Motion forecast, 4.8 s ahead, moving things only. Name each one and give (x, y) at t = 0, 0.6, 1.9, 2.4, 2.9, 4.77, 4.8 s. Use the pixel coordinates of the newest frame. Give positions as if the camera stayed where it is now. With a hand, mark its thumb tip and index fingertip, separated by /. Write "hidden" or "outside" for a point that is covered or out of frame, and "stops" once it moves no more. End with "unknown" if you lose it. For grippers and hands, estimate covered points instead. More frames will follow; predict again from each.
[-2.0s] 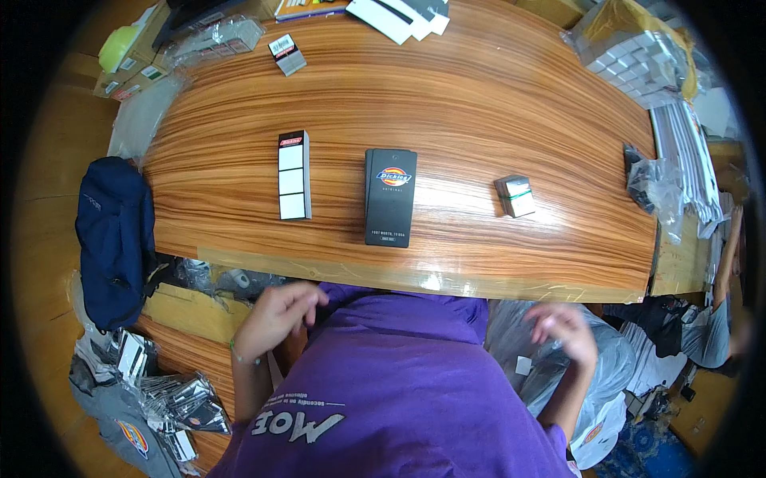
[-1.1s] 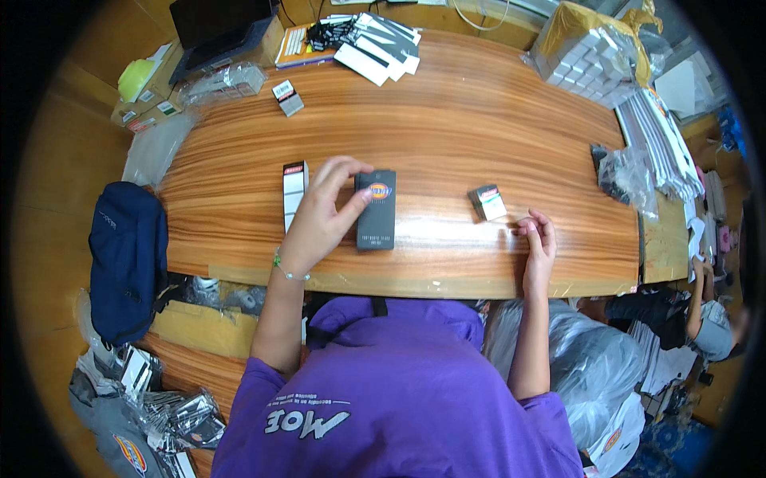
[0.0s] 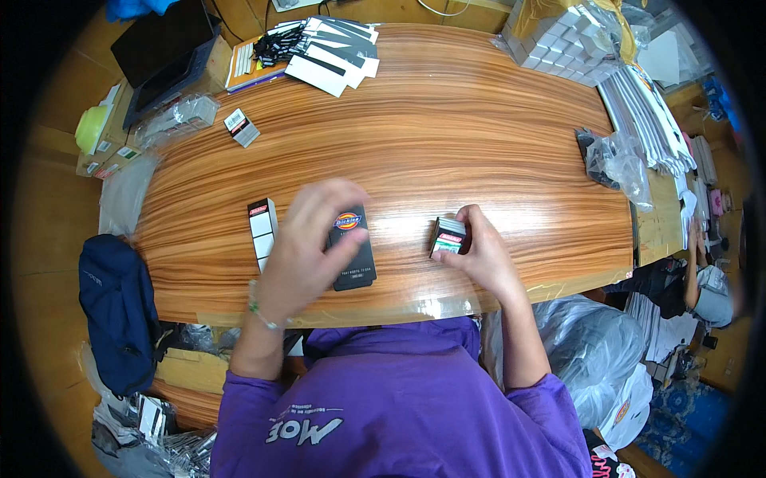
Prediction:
small stack of barcode tags: (449, 239) (405, 169) (434, 230) (429, 248) (411, 252) (423, 256) (422, 256)
small stack of barcode tags: (242, 128) (242, 128) (242, 128) (243, 100) (232, 96) stops
green rubber band: (449, 241) (407, 166) hidden hidden (215, 162) stops
left hand: (367, 242)/(366, 206) (390, 180)/(387, 172) (232, 135)/(217, 114) (254, 109)/(235, 83) (327, 192)/(325, 150) (306, 88)/(296, 50) (300, 89)/(298, 53)
right hand: (440, 253)/(460, 223) (396, 184)/(425, 137) (439, 240)/(437, 209) (436, 259)/(432, 229) (418, 264)/(424, 223) (442, 249)/(447, 230) (441, 249)/(447, 230)

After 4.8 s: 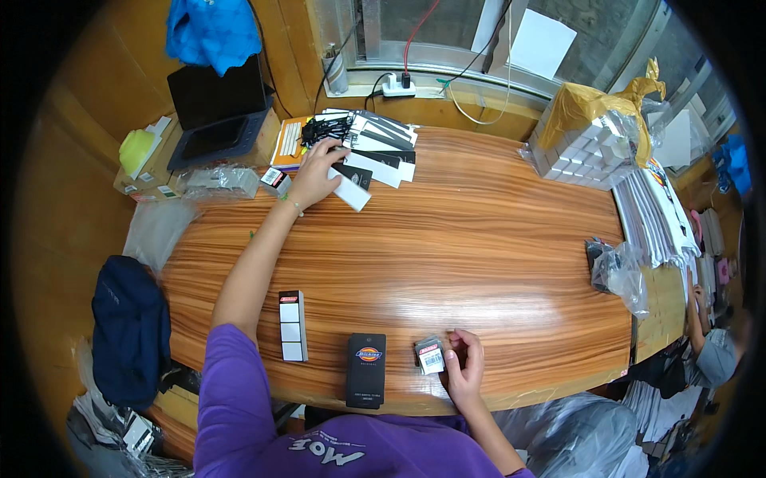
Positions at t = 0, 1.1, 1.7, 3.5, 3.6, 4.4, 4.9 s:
bunch of strung black and white hang tags: (365, 153) (371, 139) (388, 132) (415, 132) (386, 136) (382, 135) (327, 99)
left hand: (341, 179)/(344, 143) (367, 176)/(379, 147) (383, 147)/(395, 117) (328, 126)/(345, 107) (322, 126)/(335, 111) (340, 108)/(334, 102) (282, 16)/(283, 16)

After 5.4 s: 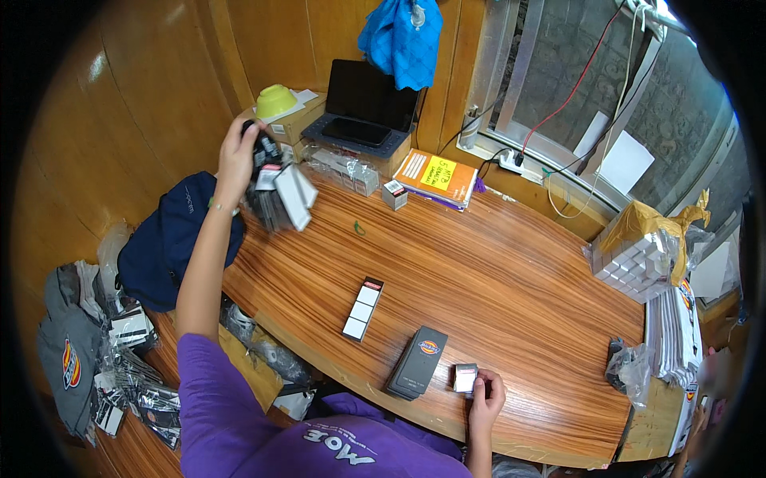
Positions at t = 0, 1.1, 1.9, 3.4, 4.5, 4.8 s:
bunch of strung black and white hang tags: (275, 185) (303, 200) stops
clear plastic bag of black tag strings: (630, 369) (630, 369) (595, 395) (601, 396) (601, 399) (603, 389)
left hand: (256, 124)/(261, 125) (348, 192)/(338, 162) (341, 222)/(334, 201) (365, 267)/(373, 270) (583, 405)/(590, 405) (581, 409)/(581, 407)
right hand: (480, 379)/(480, 374) (519, 375)/(522, 364) (581, 414)/(580, 420) (598, 421)/(608, 417) (602, 415)/(611, 389) (613, 404)/(614, 394)

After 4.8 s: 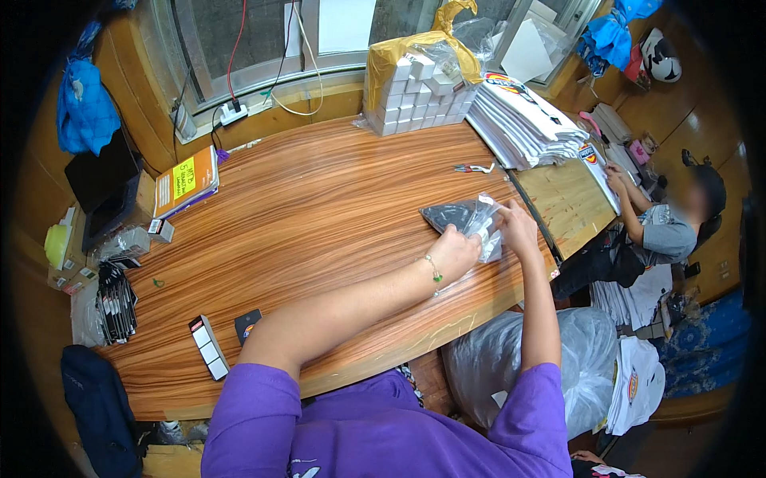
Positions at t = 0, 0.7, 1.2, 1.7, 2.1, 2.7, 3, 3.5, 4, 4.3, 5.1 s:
clear plastic bag of black tag strings: (467, 223) (462, 227) (487, 217) (490, 219) (473, 218) (479, 220) (472, 212) (467, 210) (466, 218) (486, 215) (485, 218)
bunch of black tag strings: hidden hidden hidden (471, 214) (483, 215) (529, 148) (544, 117) (411, 258) (396, 275) (396, 275) (393, 280)
left hand: (468, 255)/(466, 253) (456, 270)/(468, 262) (442, 228)/(439, 196) (458, 238)/(452, 198) (429, 219)/(423, 205) (438, 215)/(443, 204) (429, 228)/(436, 198) (394, 228)/(400, 202) (397, 232)/(405, 212) (340, 263)/(354, 239) (166, 324)/(158, 294)
right hand: (504, 223)/(496, 213) (470, 236)/(460, 208) (488, 220)/(479, 201) (480, 224)/(458, 205) (496, 219)/(493, 208) (562, 125)/(554, 110) (595, 82)/(575, 60) (437, 252)/(425, 240) (442, 232)/(436, 211) (473, 221)/(474, 209) (407, 268)/(411, 257)

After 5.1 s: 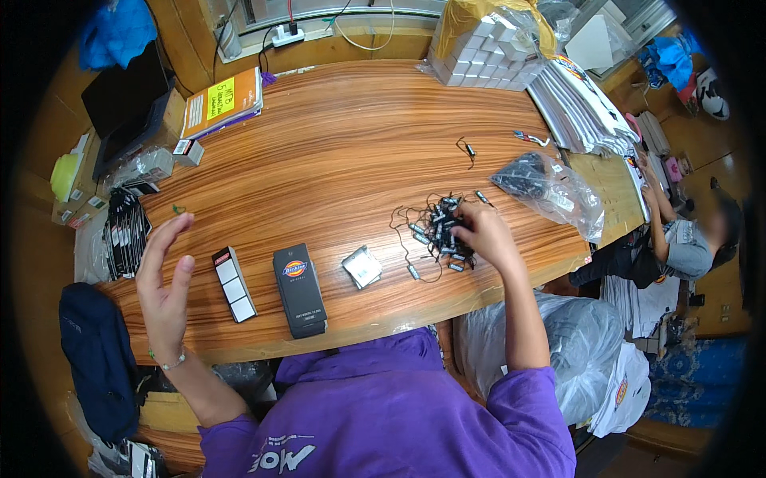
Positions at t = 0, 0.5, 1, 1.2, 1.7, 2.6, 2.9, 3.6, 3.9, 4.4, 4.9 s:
bunch of black tag strings: (446, 232) (475, 208) (460, 217) (452, 223) stops
black Dickies hang tag: hidden hidden hidden hidden (295, 287) (283, 290) (293, 272) (295, 270) (317, 284) (322, 284) (322, 266)
small barcode tag: hidden hidden hidden hidden (360, 268) (365, 267) (342, 269) (351, 234) (359, 229) (365, 229) (342, 270)
left hand: (192, 256)/(186, 219) (179, 270)/(172, 237) (188, 268)/(182, 234) (189, 268)/(183, 235) (251, 276)/(243, 238) (277, 262)/(281, 244) (286, 247)/(288, 231) (294, 238)/(298, 224) (321, 248)/(326, 241) (327, 244)/(334, 240) (302, 236)/(316, 231)
right hand: (463, 222)/(467, 212) (526, 182)/(526, 179) (506, 182)/(502, 177) (496, 199)/(493, 190) (401, 258)/(392, 246) (368, 262)/(368, 252) (343, 267)/(349, 255) (359, 228)/(370, 218) (371, 221)/(381, 213) (376, 223)/(388, 215) (348, 259)/(354, 252)

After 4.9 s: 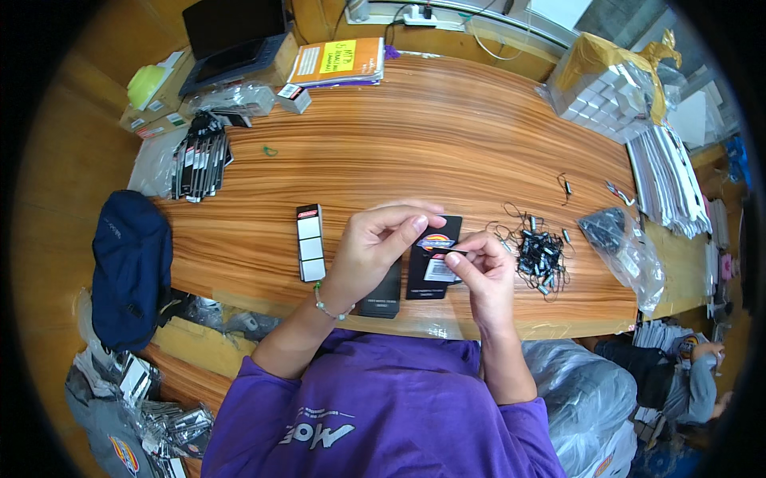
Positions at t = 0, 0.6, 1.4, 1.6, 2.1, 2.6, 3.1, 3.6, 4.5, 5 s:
black Dickies hang tag: (433, 257) (418, 258) (368, 253) (392, 248) (441, 239) (451, 248) (460, 256) (465, 241) (447, 187) (537, 266)
small barcode tag: (444, 266) (428, 265) (369, 247) (393, 247) (446, 231) (458, 235) (467, 239) (466, 240) hidden hidden
single black tag string: hidden hidden (507, 264) (507, 264) (490, 246) (470, 242) (477, 243) (473, 245) (486, 231) hidden
left hand: (425, 221)/(436, 221) (341, 296)/(337, 209) (355, 236)/(355, 207) (380, 235)/(381, 211) (438, 226)/(435, 207) (454, 237)/(453, 229) (460, 249)/(459, 236) (460, 250)/(457, 236) (458, 243)/(471, 233) (445, 240)/(454, 205)
right hand: (452, 257)/(460, 253) (435, 254)/(442, 248) (514, 288)/(515, 282) (512, 281)/(514, 281) (489, 248)/(503, 230) (470, 245)/(485, 230) (471, 244)/(490, 235) (470, 255)/(487, 224) (491, 233)/(486, 219) (618, 245)/(611, 235)

